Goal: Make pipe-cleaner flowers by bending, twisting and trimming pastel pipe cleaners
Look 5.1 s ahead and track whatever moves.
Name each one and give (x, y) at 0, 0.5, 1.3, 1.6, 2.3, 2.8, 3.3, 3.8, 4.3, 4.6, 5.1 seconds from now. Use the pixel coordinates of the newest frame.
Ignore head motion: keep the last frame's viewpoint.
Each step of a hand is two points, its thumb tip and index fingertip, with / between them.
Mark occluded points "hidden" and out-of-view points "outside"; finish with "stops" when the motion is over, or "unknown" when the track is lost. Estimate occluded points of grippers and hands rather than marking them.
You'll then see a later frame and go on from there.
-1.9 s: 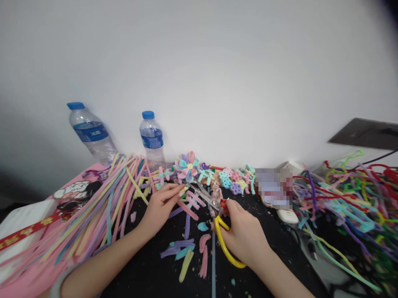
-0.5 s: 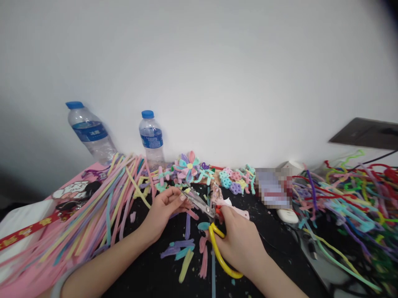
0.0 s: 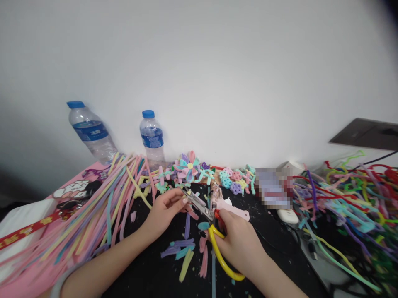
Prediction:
scissors with yellow and red handles: (214, 224) (216, 227) (214, 243) (219, 222) (215, 224) (217, 226) (215, 221) stops
small yellow pipe-cleaner petal: (187, 196) (186, 199) (173, 234) (187, 196) (187, 198) (184, 203) (188, 198) (189, 199) stops
left hand: (188, 199)/(188, 200) (187, 202)/(186, 210) (179, 229)/(167, 249) (188, 201)/(188, 196) (186, 200)/(187, 213) (185, 205)/(185, 212) (187, 200)/(189, 208) (188, 203)/(190, 214) (188, 203)/(189, 213) (188, 203)/(190, 214) (189, 203)/(189, 217)
right hand: (211, 230)/(221, 229) (214, 233)/(223, 232) (212, 252)/(221, 241) (217, 226)/(225, 225) (215, 229)/(224, 230) (218, 231)/(226, 228) (216, 229)/(222, 219) (215, 226)/(222, 220) (215, 227)/(221, 219) (216, 227)/(221, 220) (217, 227)/(224, 224)

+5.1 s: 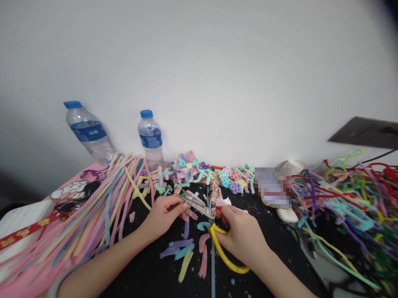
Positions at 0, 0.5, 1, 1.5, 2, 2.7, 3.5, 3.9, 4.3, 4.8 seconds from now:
scissors with yellow and red handles: (215, 222) (218, 223) (237, 187) (232, 187) stops
small yellow pipe-cleaner petal: (188, 200) (188, 201) (191, 200) (197, 212) (199, 217) (199, 219) (199, 215) (199, 221) (202, 219) hidden
left hand: (188, 203)/(188, 217) (191, 204)/(193, 216) (188, 201)/(195, 197) (194, 212)/(194, 208) (196, 215)/(196, 225) (194, 216)/(189, 228) (192, 215)/(190, 224) (186, 208)/(185, 220) (184, 203)/(182, 216) (188, 212)/(190, 221)
right hand: (216, 227)/(224, 224) (223, 227)/(227, 230) (240, 192)/(243, 186) (223, 201)/(221, 197) (207, 219)/(207, 233) (204, 223)/(205, 236) (207, 218)/(207, 231) (209, 220)/(214, 235) (213, 221)/(211, 224) (196, 242)/(191, 243)

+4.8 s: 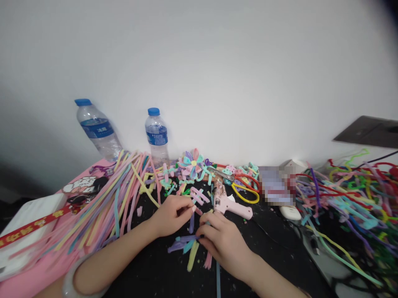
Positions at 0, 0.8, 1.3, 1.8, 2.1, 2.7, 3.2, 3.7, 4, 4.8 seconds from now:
short purple pipe cleaner: (188, 238) (196, 198) (198, 196) (199, 198) (198, 199) (199, 197) (199, 197) (198, 196) (194, 193) (194, 194)
short teal pipe cleaner: (189, 245) (194, 240) (193, 233) (201, 226) (200, 221) (196, 255) stops
short yellow pipe cleaner: (193, 256) (193, 256) (195, 242) (200, 235) (201, 234) (201, 229) (200, 233) (202, 232) (201, 231) (204, 224)
left hand: (195, 207)/(196, 215) (195, 205)/(199, 209) (195, 204)/(199, 201) (196, 206)/(200, 202) (195, 207)/(199, 202) (196, 205)/(199, 203) (195, 205)/(199, 204) (195, 202)/(197, 199) (193, 196)/(194, 192) (194, 198)/(193, 198)
right hand: (202, 236)/(198, 236) (209, 227)/(202, 222) (207, 230)/(202, 232) (212, 232)/(203, 228) (213, 229)/(201, 221) (207, 232)/(201, 223) (203, 247)/(203, 237) (205, 247)/(202, 236) (206, 243)/(199, 228) (208, 233)/(207, 234)

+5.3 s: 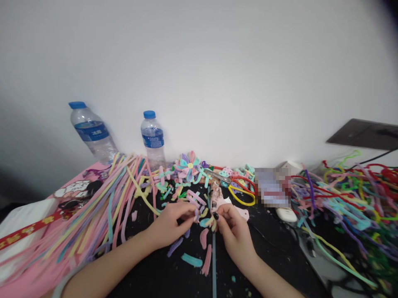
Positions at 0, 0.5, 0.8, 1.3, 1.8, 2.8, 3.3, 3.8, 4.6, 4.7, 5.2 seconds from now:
short purple pipe cleaner: (197, 212) (202, 225) (201, 222) (200, 217) (195, 213) (197, 212) (198, 211) (198, 210) (196, 217) (196, 218) (195, 222)
short yellow pipe cleaner: (211, 222) (208, 222) (205, 221) (203, 217) (200, 223) (209, 221) (206, 217) (205, 216) (202, 224) (202, 223) (205, 214)
left hand: (194, 217)/(198, 218) (197, 227)/(203, 230) (197, 223)/(202, 226) (201, 219)/(200, 218) (199, 211)/(196, 214) (195, 207)/(193, 210) (195, 209)/(190, 212) (193, 206)/(187, 210) (200, 224)/(206, 227) (200, 222)/(204, 229) (199, 216)/(199, 227)
right hand: (218, 215)/(217, 218) (215, 223)/(211, 224) (211, 224)/(206, 224) (210, 224)/(204, 220) (208, 224)/(204, 224) (209, 224)/(206, 219) (214, 218)/(213, 227) (214, 219)/(214, 227) (210, 222)/(205, 226) (211, 222)/(206, 227) (215, 215)/(218, 210)

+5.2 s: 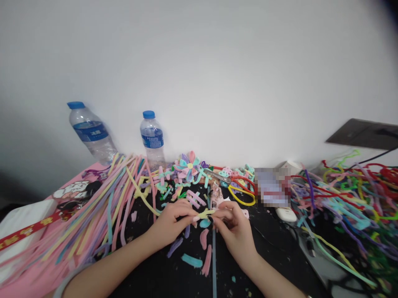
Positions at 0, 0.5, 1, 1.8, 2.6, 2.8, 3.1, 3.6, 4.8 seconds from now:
short purple pipe cleaner: (195, 223) (193, 224) (194, 236) (197, 236) hidden hidden hidden hidden (194, 223)
short yellow pipe cleaner: (205, 214) (204, 216) (202, 230) (208, 232) (208, 226) (207, 228) (207, 231) (208, 233) (201, 211)
left hand: (199, 216)/(199, 228) (197, 215)/(195, 229) (201, 227)/(202, 241) (203, 229)/(202, 240) (200, 226)/(205, 227) (198, 223)/(203, 227) (197, 225)/(203, 228) (200, 230)/(204, 231) (199, 215)/(197, 220)
right hand: (214, 215)/(218, 210) (215, 223)/(209, 225) (212, 223)/(211, 229) (211, 217)/(214, 223) (210, 223)/(204, 226) (209, 226)/(202, 225) (210, 228)/(201, 228) (209, 229)/(202, 229) (210, 216)/(209, 222)

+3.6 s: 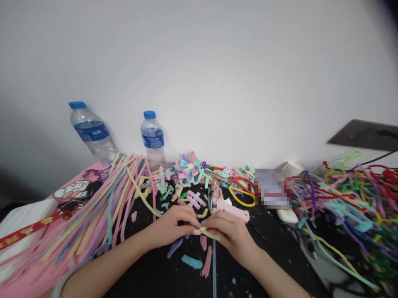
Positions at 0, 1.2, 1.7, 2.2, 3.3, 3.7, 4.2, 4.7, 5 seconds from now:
short purple pipe cleaner: hidden (194, 224) (200, 221) (202, 225) (201, 224) (204, 221) stops
short yellow pipe cleaner: (208, 233) (201, 211) (195, 209) (194, 212) (194, 211) (192, 211) (192, 216) (191, 215) (191, 212)
left hand: (200, 230)/(204, 232) (199, 216)/(197, 221) (199, 215)/(198, 218) (202, 217)/(205, 218) (201, 214)/(203, 221) (201, 215)/(205, 217) (200, 218)/(201, 223) (202, 219)/(195, 227) (201, 218)/(196, 223)
right hand: (209, 230)/(202, 229) (210, 217)/(210, 223) (207, 226)/(202, 232) (210, 224)/(209, 231) (207, 232)/(208, 238) (211, 224)/(213, 236) (215, 216)/(215, 229) (215, 216)/(216, 228) (218, 212)/(216, 227)

